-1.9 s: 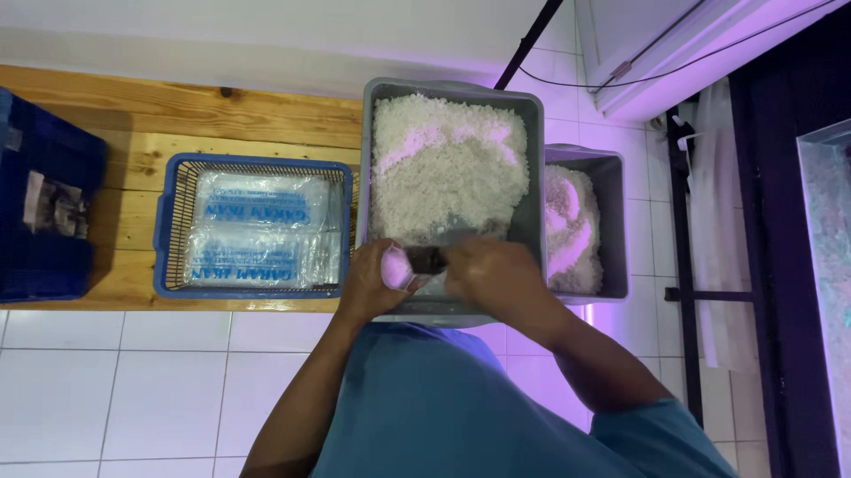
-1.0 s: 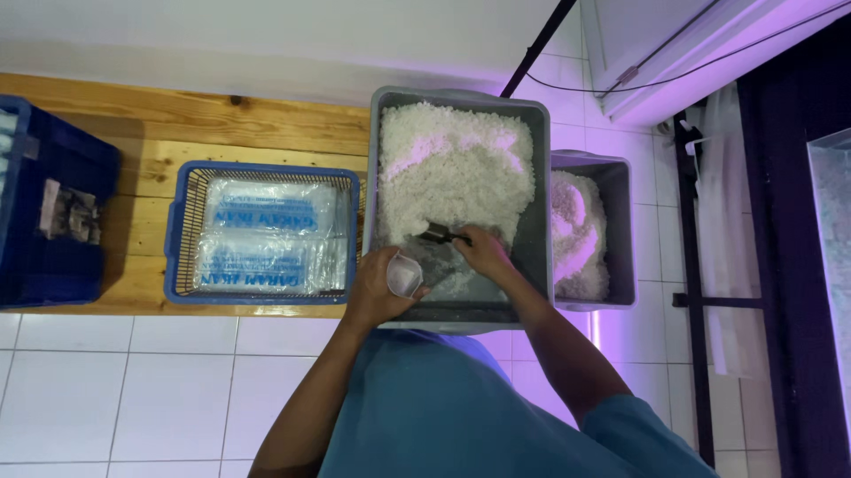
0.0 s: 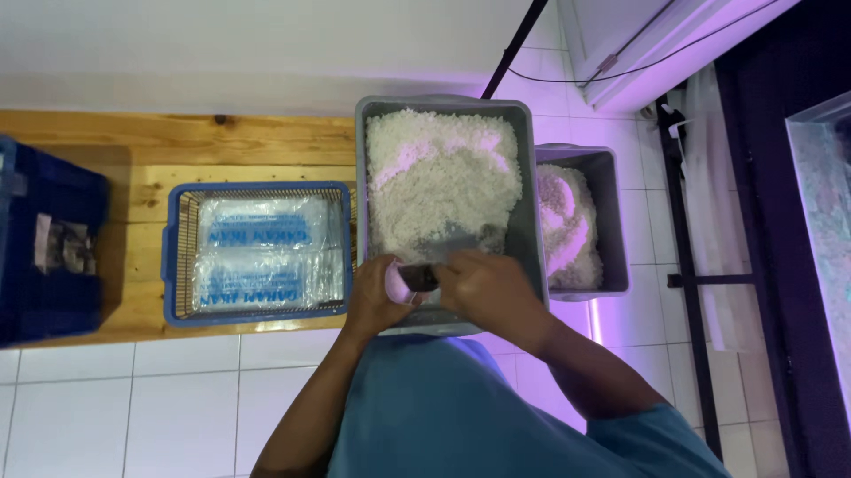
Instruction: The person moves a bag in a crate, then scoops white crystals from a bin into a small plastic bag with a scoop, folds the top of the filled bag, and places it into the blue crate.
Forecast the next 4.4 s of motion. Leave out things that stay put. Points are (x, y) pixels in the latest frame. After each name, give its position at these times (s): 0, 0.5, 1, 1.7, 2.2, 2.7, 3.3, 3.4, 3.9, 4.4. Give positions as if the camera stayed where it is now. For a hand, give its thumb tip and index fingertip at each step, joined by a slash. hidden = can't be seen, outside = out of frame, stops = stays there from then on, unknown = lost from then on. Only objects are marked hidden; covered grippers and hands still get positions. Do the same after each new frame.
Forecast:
black scoop: (422, 278) (529, 210) (511, 194) (535, 191) stops
small clear plastic bag with blue print: (398, 283) (397, 287) (398, 285) (413, 276) (454, 231) (427, 250) (442, 264) (443, 263) (431, 263) (409, 251)
left hand: (423, 298)/(400, 263) (419, 296)/(394, 266) (416, 296)/(391, 264) (437, 292)/(420, 254) (467, 253)/(423, 190) (443, 272)/(432, 245) (443, 292)/(429, 258) (443, 292)/(429, 256) (429, 298)/(428, 262) (413, 257)/(412, 242)
right hand: (439, 290)/(450, 280) (542, 224)/(546, 219) (523, 191)/(520, 193) (457, 286)/(454, 239) (443, 271)/(460, 227) (488, 235)/(481, 248) (465, 246)/(467, 234) (461, 246)/(465, 242) (495, 232)/(493, 229) (451, 280)/(442, 256)

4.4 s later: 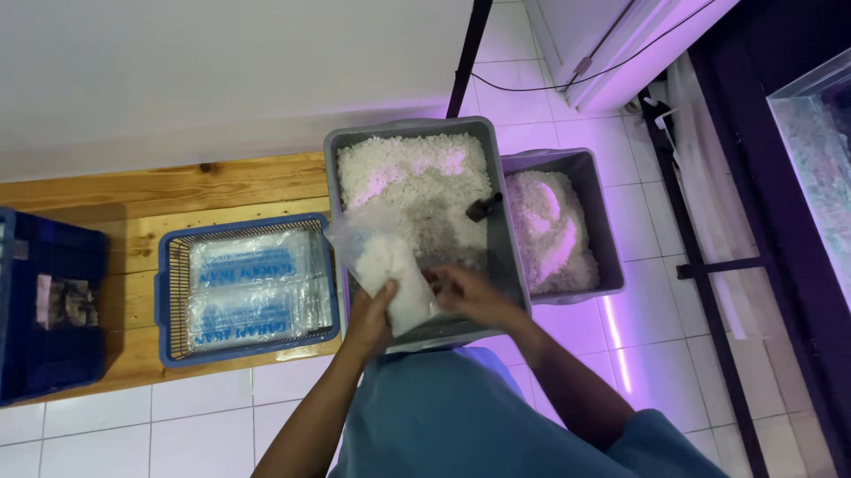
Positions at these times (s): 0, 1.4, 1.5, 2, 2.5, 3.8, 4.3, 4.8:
small clear plastic bag with blue print: (390, 272) (388, 239) (385, 236) (426, 234) (419, 252) (414, 269) (413, 271) (417, 280)
left hand: (393, 278)/(394, 263) (419, 265)/(415, 255) (416, 257)/(417, 255) (426, 266)/(417, 238) (420, 267)/(416, 244) (431, 304)/(430, 278) (428, 299)/(426, 274) (429, 307)/(425, 276)
right hand: (431, 296)/(424, 273) (428, 285)/(451, 239) (422, 296)/(437, 237) (429, 278)/(443, 232) (426, 317)/(421, 286) (414, 323)/(414, 306) (424, 326)/(422, 306) (420, 307)/(414, 278)

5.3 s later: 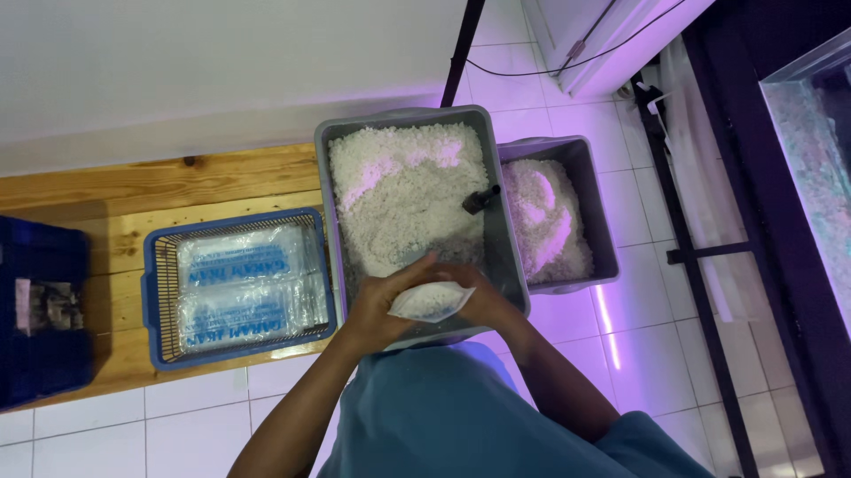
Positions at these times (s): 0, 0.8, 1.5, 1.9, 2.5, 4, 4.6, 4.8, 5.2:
small clear plastic bag with blue print: (429, 300) (428, 288) (411, 294) (411, 282) (413, 277) (320, 330) (223, 346) (235, 338) (233, 331)
left hand: (434, 310)/(436, 255) (428, 302)/(432, 266) (423, 307)/(425, 277) (412, 285)/(411, 266) (424, 295)/(421, 270) (329, 346)/(326, 317) (246, 355)/(251, 325) (251, 349)/(257, 319) (248, 343)/(251, 311)
right hand: (425, 298)/(416, 277) (435, 316)/(426, 254) (403, 305)/(407, 277) (424, 321)/(420, 251) (427, 303)/(421, 264) (301, 344)/(301, 318) (234, 331)/(233, 327) (249, 324)/(251, 323) (249, 307)/(254, 312)

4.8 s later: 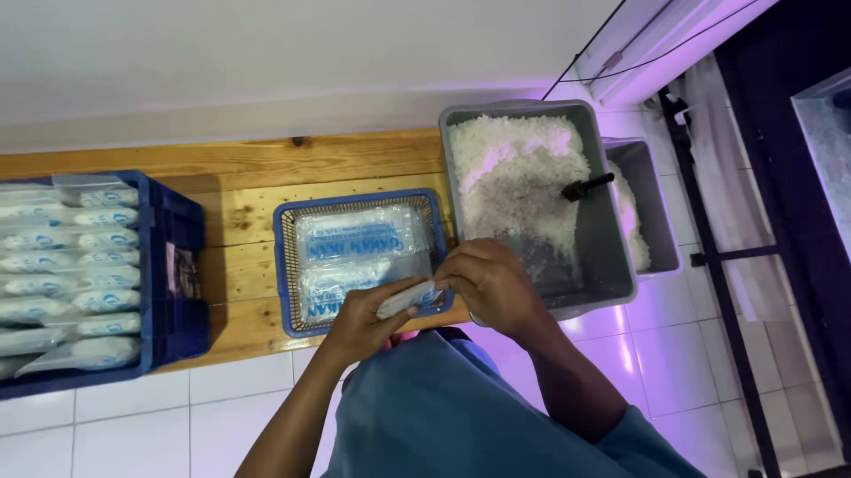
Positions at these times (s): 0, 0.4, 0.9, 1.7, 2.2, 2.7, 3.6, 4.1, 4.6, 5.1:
small clear plastic bag with blue print: (408, 297) (399, 292) (329, 289) (201, 299) (171, 301) (69, 309) outside outside outside outside
left hand: (409, 311)/(418, 282) (403, 306)/(409, 276) (351, 296)/(354, 267) (242, 308)/(235, 307) (222, 300)/(209, 306) (154, 312)/(143, 306) outside outside outside (32, 259)/(19, 239)
right hand: (435, 282)/(437, 280) (421, 269)/(428, 273) (336, 271)/(346, 276) (171, 283)/(199, 289) (136, 293)/(173, 291) outside/(55, 299) outside outside outside outside

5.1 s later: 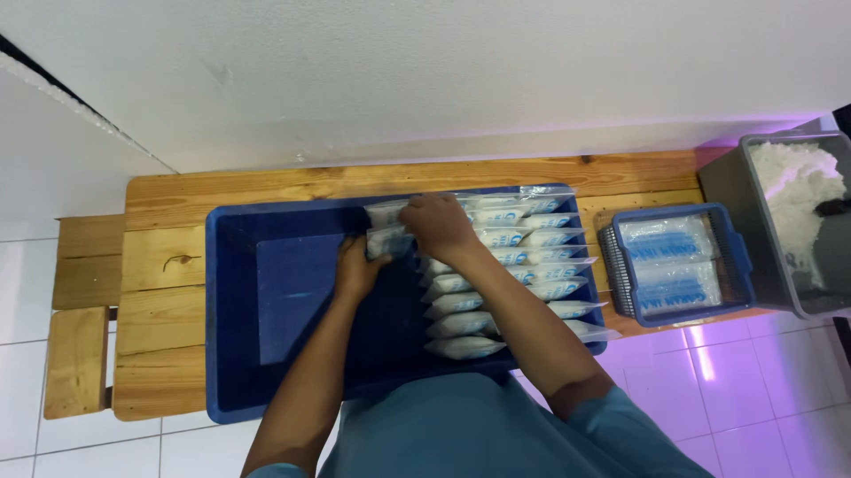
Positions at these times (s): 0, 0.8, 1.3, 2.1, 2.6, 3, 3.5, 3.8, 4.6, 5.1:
small clear plastic bag with blue print: (388, 243) (390, 239) (391, 238) (404, 233) (404, 233) (404, 233) (404, 233) (404, 233) hidden hidden
small clear plastic bag with blue print: hidden hidden hidden hidden hidden hidden (650, 245) (638, 244) (755, 267) (789, 279)
left hand: (391, 257)/(372, 239) (390, 254)/(375, 242) (391, 253)/(376, 242) (468, 314)/(502, 251) (693, 312)/(680, 266) (709, 311)/(701, 288) (708, 309)/(700, 289) (702, 316)/(688, 301) (766, 284)/(780, 231) (782, 297)/(791, 241)
right hand: (408, 228)/(407, 223) (408, 219)/(414, 219) (404, 221)/(410, 214) (468, 313)/(457, 292) (644, 295)/(644, 295) (679, 294)/(681, 282) (682, 256)/(684, 253) (678, 246)/(693, 237) (779, 271)/(781, 261) (832, 278)/(834, 264)

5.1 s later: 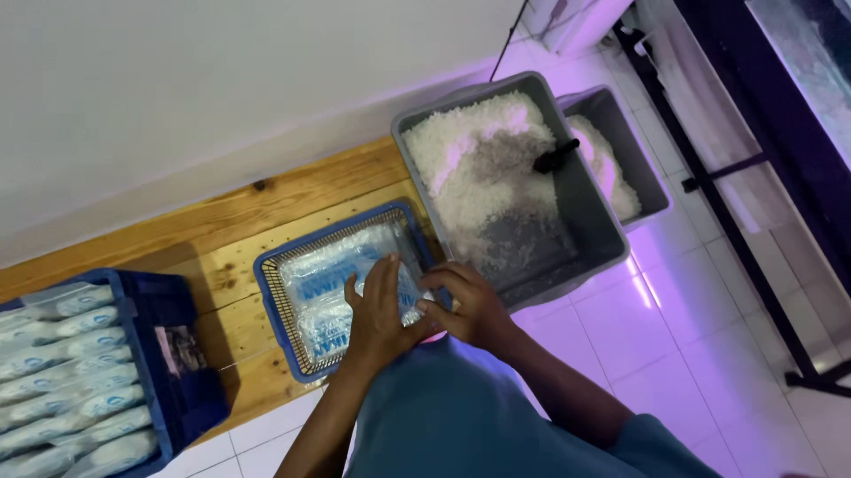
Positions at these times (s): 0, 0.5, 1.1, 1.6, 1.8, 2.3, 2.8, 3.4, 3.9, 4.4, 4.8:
black scoop: (553, 157) (553, 157) (553, 157) (550, 167) (532, 222) (465, 248) (541, 207) (538, 223) (509, 279) (481, 237) (545, 197)
small clear plastic bag with blue print: (408, 300) (456, 285) (513, 265) (470, 278) (465, 285) (472, 280) (488, 258) (497, 247) (475, 271) (481, 264) (493, 249)
left hand: (429, 314)/(397, 256) (471, 303)/(452, 249) (525, 269)/(510, 230) (518, 269)/(475, 239) (515, 273)/(465, 244) (516, 281)/(472, 249) (525, 265)/(489, 234) (526, 244)/(493, 216) (511, 272)/(468, 246) (514, 266)/(473, 240) (523, 256)/(484, 228)
right hand: (421, 299)/(420, 283) (476, 271)/(471, 274) (558, 220)/(550, 210) (567, 166)/(567, 161) (558, 222)/(556, 222) (478, 252)/(480, 253) (563, 210)/(558, 195) (561, 222)/(556, 209) (524, 276)/(532, 277) (495, 240)/(497, 239) (573, 198)/(562, 185)

